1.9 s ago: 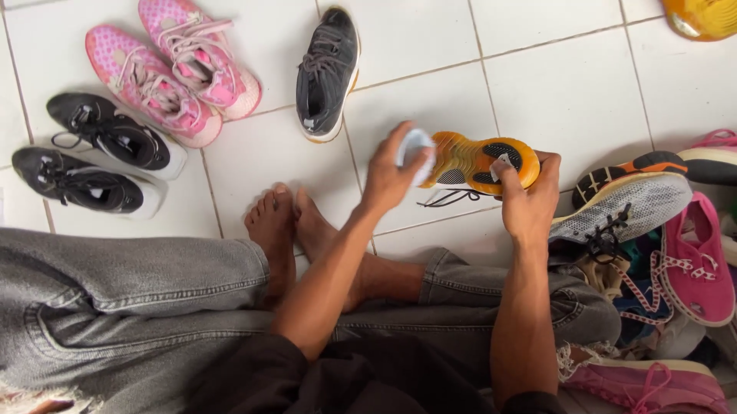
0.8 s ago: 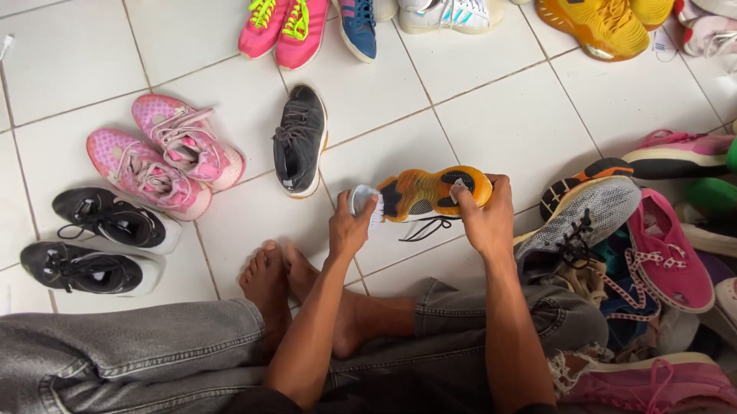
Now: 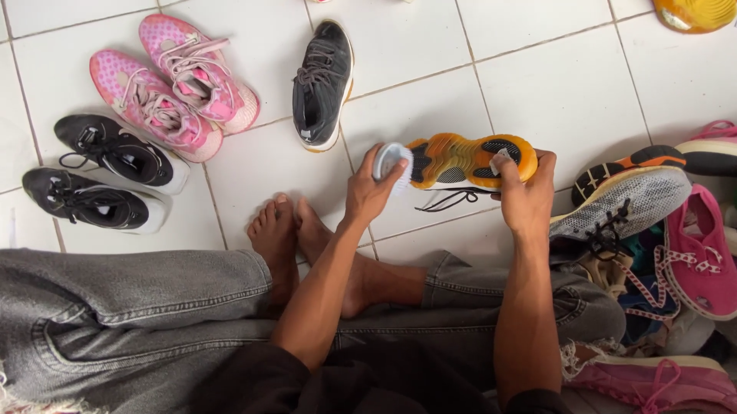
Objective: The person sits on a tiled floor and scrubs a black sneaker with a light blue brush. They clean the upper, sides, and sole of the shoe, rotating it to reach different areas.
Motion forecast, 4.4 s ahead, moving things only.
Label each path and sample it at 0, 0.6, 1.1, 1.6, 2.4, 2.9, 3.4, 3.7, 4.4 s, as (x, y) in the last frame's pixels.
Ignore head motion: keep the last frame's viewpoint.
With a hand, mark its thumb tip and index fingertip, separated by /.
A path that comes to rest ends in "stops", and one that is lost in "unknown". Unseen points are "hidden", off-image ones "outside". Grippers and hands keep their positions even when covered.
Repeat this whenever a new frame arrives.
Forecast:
light blue scrub brush: (394, 166) (404, 159) (390, 160) (431, 153) (428, 167) (435, 148) (416, 152) (409, 159) (384, 166)
left hand: (405, 161)/(383, 145) (419, 157)/(398, 130) (402, 156)/(380, 135) (451, 164)/(428, 123) (449, 175)/(428, 133) (452, 151)/(429, 114) (429, 150)/(405, 121) (418, 161)/(394, 134) (393, 160)/(373, 147)
right hand: (498, 154)/(521, 158) (494, 158)/(521, 154) (488, 164)/(516, 150) (482, 166)/(514, 147) (481, 168)/(513, 148) (477, 169)/(512, 150) (474, 171)/(508, 152) (475, 176)/(510, 153) (488, 165)/(515, 150)

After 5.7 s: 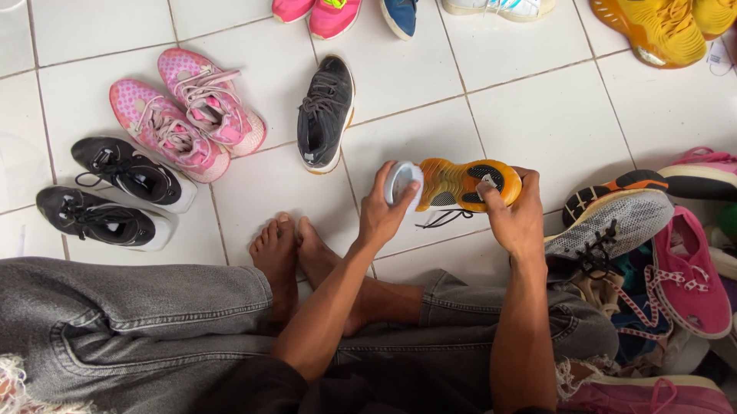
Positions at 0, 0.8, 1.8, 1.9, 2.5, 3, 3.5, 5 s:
light blue scrub brush: (404, 185) (403, 184) (379, 191) (380, 196) (378, 194) (401, 187) (382, 183) (413, 181)
left hand: (418, 183)/(395, 162) (414, 177)/(393, 160) (384, 183)/(366, 178) (386, 188)/(370, 184) (386, 185)/(371, 180) (415, 185)/(396, 162) (389, 176)/(369, 161) (427, 178)/(409, 148)
right hand: (484, 182)/(510, 175) (487, 181)/(511, 175) (492, 175)/(512, 176) (496, 175)/(515, 181) (501, 171)/(512, 176) (488, 173)/(508, 171) (481, 180)/(503, 169) (466, 198)/(491, 164)

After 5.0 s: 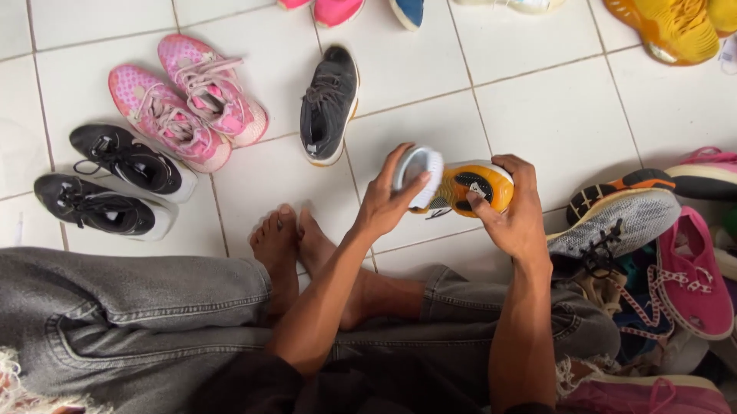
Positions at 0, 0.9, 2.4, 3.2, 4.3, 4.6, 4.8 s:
light blue scrub brush: (418, 176) (380, 186) (442, 184) (473, 202) (444, 186) (404, 181) (397, 179)
black sneaker with orange sole: (463, 189) (461, 180) (471, 180) (431, 180) (474, 195) (467, 181) (468, 183)
left hand: (433, 173)/(415, 142) (387, 182)/(367, 168) (457, 191)/(434, 151) (492, 222)/(493, 160) (460, 201)/(443, 154) (411, 180)/(392, 158) (404, 178)/(385, 160)
right hand: (472, 194)/(498, 160) (496, 165)/(514, 170) (532, 170)/(503, 161) (511, 174)/(483, 166) (512, 178)/(500, 168) (481, 170)/(510, 166) (485, 171)/(511, 171)

